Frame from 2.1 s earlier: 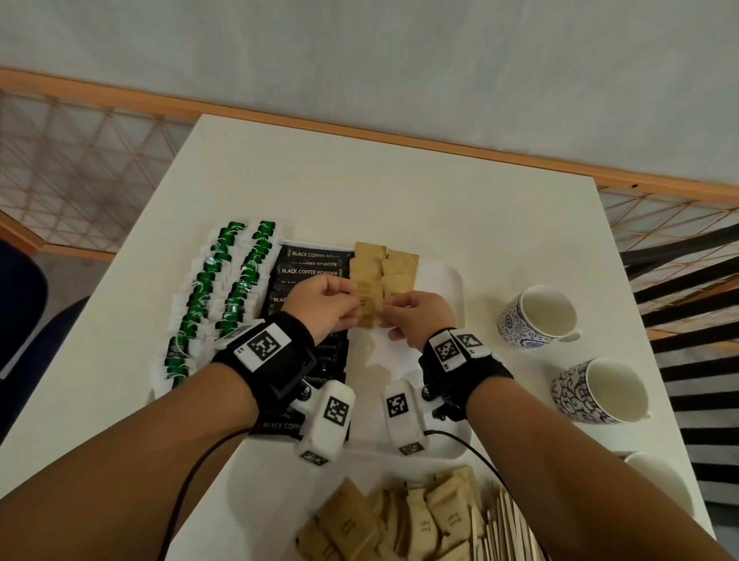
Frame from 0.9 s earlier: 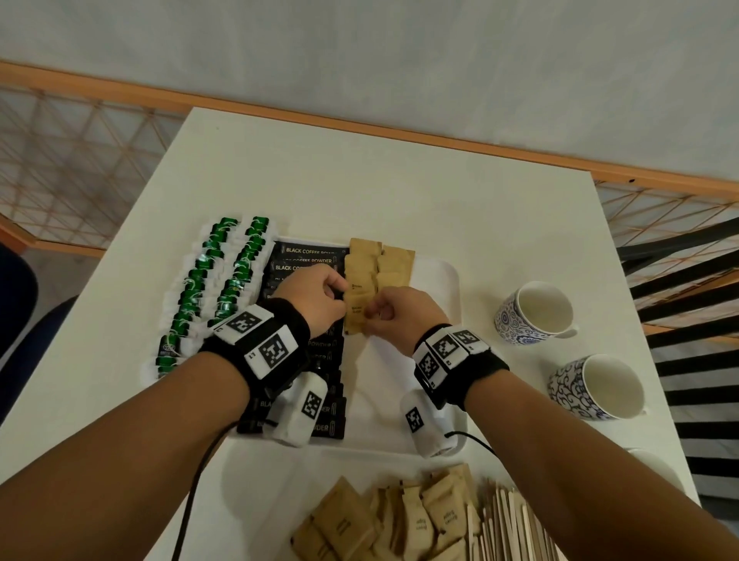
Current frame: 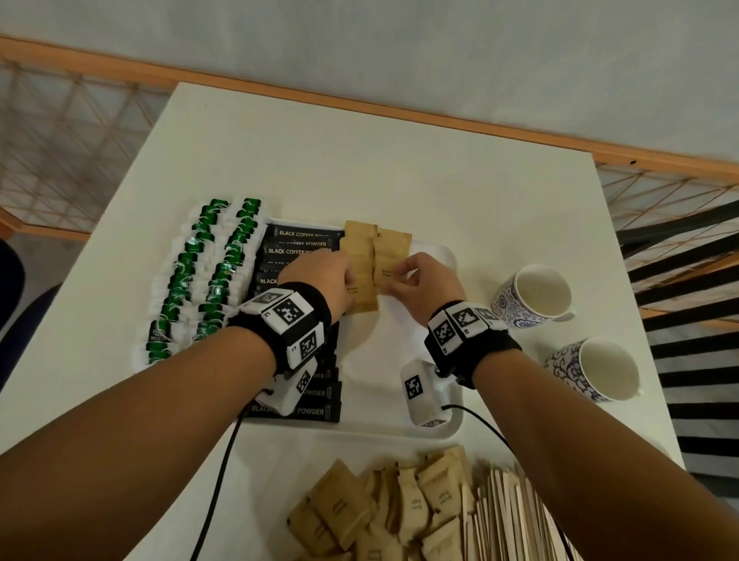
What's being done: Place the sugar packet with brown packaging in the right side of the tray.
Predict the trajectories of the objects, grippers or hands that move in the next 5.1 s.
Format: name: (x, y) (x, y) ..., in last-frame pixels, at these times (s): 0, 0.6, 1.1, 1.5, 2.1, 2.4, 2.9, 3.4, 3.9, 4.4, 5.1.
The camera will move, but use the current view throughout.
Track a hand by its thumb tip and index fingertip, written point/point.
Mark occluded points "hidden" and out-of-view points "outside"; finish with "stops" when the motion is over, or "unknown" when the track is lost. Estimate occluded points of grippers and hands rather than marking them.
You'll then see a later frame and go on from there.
bunch of brown sugar packets: (343, 505) (343, 505) (359, 497) (366, 480) (364, 460) (367, 456) (367, 444) (339, 394) (326, 300) (313, 270) (313, 271)
brown sugar packet: hidden hidden hidden hidden hidden hidden hidden (360, 385) (411, 309) (392, 283) (392, 285)
small heap of brown sugar packets: (416, 520) (416, 520) (385, 553) (367, 510) stops
left hand: (354, 294)/(354, 281) (359, 543)/(365, 472) outside/(334, 476) outside/(349, 441) (366, 510)/(346, 438) (360, 502)/(350, 464) (373, 503)/(374, 432) (357, 418)/(346, 385) (332, 305)/(326, 291) (318, 272)/(315, 257) (318, 273)/(315, 261)
right hand: (382, 278)/(396, 272) (425, 531)/(407, 476) (384, 551)/(372, 455) (394, 525)/(374, 442) (372, 510)/(367, 462) (386, 497)/(374, 460) (374, 486)/(377, 432) (383, 375)/(376, 368) (417, 291)/(401, 279) (404, 272)/(399, 238) (388, 283)/(422, 243)

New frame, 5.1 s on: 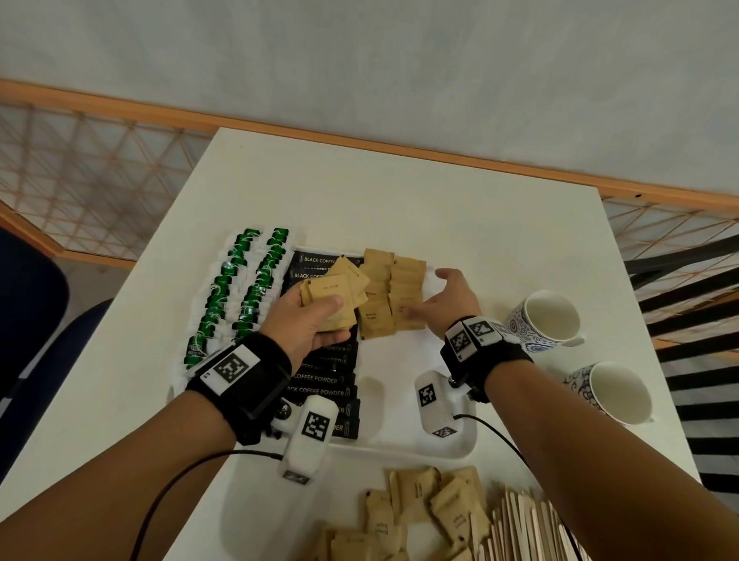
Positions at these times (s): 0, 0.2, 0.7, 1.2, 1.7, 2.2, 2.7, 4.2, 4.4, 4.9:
bunch of brown sugar packets: (335, 295) (336, 296) (329, 295) (364, 311) (368, 308) (348, 291) (348, 293) (332, 290) (335, 290) (327, 290)
left hand: (341, 296)/(339, 285) (342, 297)/(339, 285) (336, 296)/(334, 285) (370, 312)/(369, 302) (372, 308)/(372, 295) (352, 292)/(351, 280) (353, 293)/(353, 284) (338, 290)/(340, 279) (341, 290)/(344, 278) (334, 289)/(338, 280)
right hand: (404, 308)/(436, 271) (420, 304)/(436, 282) (390, 319)/(377, 288) (412, 300)/(428, 294) (431, 305)/(436, 320) (393, 329)/(381, 287) (404, 317)/(404, 302) (418, 308)/(424, 284) (397, 314)/(397, 302) (374, 322)/(371, 307)

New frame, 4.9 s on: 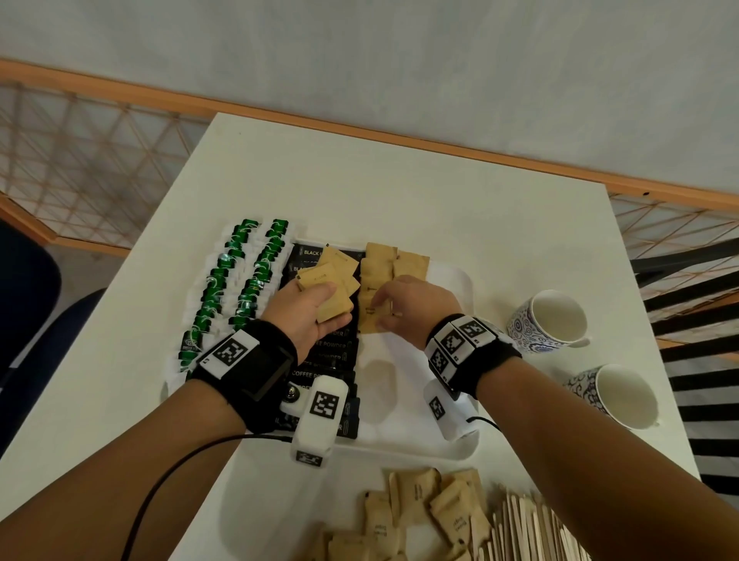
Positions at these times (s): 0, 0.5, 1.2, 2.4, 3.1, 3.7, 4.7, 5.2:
bunch of brown sugar packets: (328, 285) (341, 297) (324, 289) (317, 283) (322, 282) (321, 282) (345, 304) (350, 303)
brown sugar packet: hidden (364, 274) (393, 296) (392, 304) (376, 328) (370, 330) (382, 332) (382, 332)
brown sugar packet: hidden hidden hidden hidden hidden hidden (386, 289) (395, 306)
left hand: (335, 284)/(339, 274) (349, 294)/(350, 281) (328, 293)/(329, 275) (324, 286)/(320, 264) (328, 284)/(323, 265) (328, 285)/(325, 266) (361, 311)/(369, 293) (367, 306)/(373, 294)
right hand: (375, 319)/(373, 303) (386, 278)/(382, 271) (412, 283)/(407, 279) (399, 309)/(394, 300) (392, 326)/(379, 321) (373, 338)/(372, 322) (390, 283)/(389, 289) (413, 321)/(395, 280)

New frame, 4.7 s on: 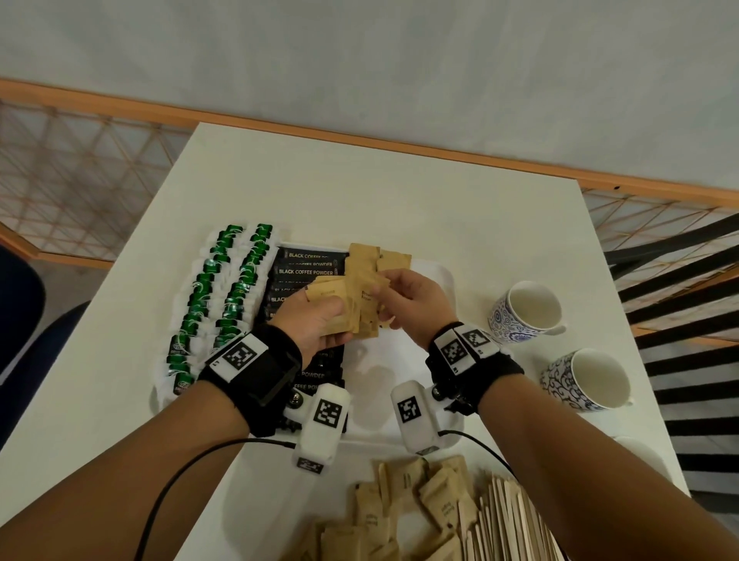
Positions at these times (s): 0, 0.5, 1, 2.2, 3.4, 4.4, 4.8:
bunch of brown sugar packets: (330, 303) (335, 302) (325, 288) (331, 297) (302, 288) (309, 285) (323, 307)
brown sugar packet: (367, 286) (377, 301) (408, 306) (392, 328) hidden hidden hidden
brown sugar packet: hidden hidden hidden (370, 298) (360, 327) (356, 317) (365, 321)
left hand: (346, 309)/(353, 292) (351, 304)/(356, 292) (337, 288)/(342, 281) (343, 300)/(345, 281) (307, 290)/(306, 275) (314, 286)/(313, 273) (329, 303)/(333, 295)
right hand: (372, 280)/(372, 286) (396, 316)/(377, 277) (417, 303)/(418, 306) (371, 294)/(371, 289) (374, 321)/(389, 335) (350, 327)/(355, 292) (370, 326)/(371, 312)

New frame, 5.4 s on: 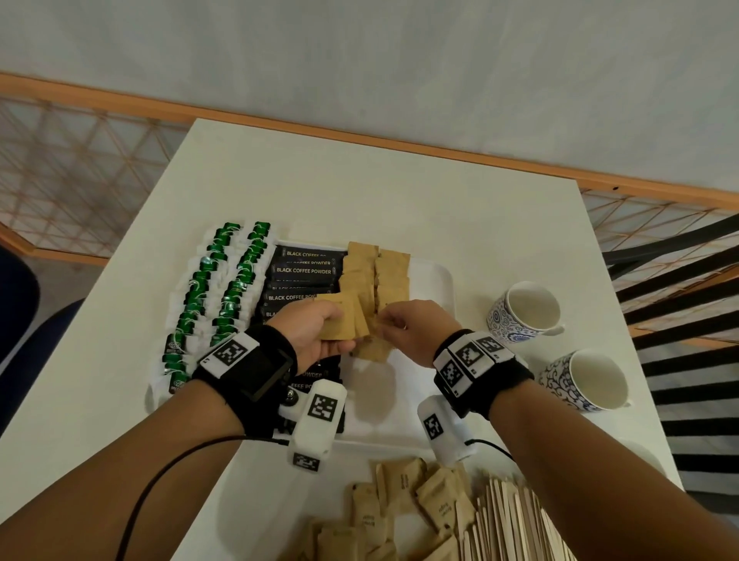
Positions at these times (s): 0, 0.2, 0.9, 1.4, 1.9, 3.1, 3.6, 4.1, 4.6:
bunch of brown sugar packets: (341, 316) (328, 312) (344, 325) (345, 325) (345, 321) (330, 323) (321, 297) (360, 295) (397, 340)
brown sugar packet: (375, 344) (367, 327) (399, 330) (394, 323) hidden (391, 329) (391, 329) (391, 329) hidden
brown sugar packet: hidden hidden hidden hidden (375, 315) (377, 307) (358, 336) stops
left hand: (343, 311)/(345, 307) (330, 307)/(334, 301) (346, 321)/(350, 313) (346, 323)/(353, 312) (349, 317)/(357, 305) (336, 303)/(345, 299) (313, 307)/(321, 286) (355, 317)/(364, 296) (354, 317)/(351, 309)
right hand: (379, 324)/(382, 329) (372, 310)/(370, 303) (403, 337)/(404, 321) (392, 332)/(398, 312) (377, 315)/(380, 302) (390, 305)/(388, 308) (369, 329)/(375, 333) (394, 293)/(375, 331) (409, 329)/(412, 333)

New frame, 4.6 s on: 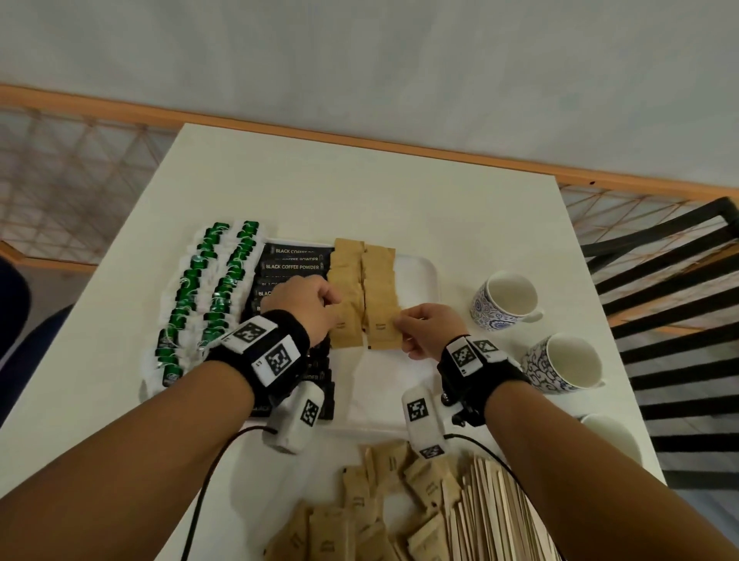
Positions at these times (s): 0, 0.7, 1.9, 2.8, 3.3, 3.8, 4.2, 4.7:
small heap of brown sugar packets: (352, 518) (352, 518) outside outside outside outside outside outside
brown sugar packet: hidden hidden hidden (390, 490) (369, 481) (376, 512) (391, 515) (398, 518)
left hand: (341, 309)/(338, 301) (339, 316)/(345, 303) outside/(453, 460) outside/(271, 475) outside/(306, 477) (296, 501)/(296, 494) (314, 516)/(320, 512) outside
right hand: (395, 319)/(397, 323) (376, 327)/(396, 311) outside/(473, 547) (386, 539)/(402, 457) (350, 510)/(378, 440) (370, 515)/(374, 505) (387, 499)/(372, 491) (396, 496)/(381, 493)

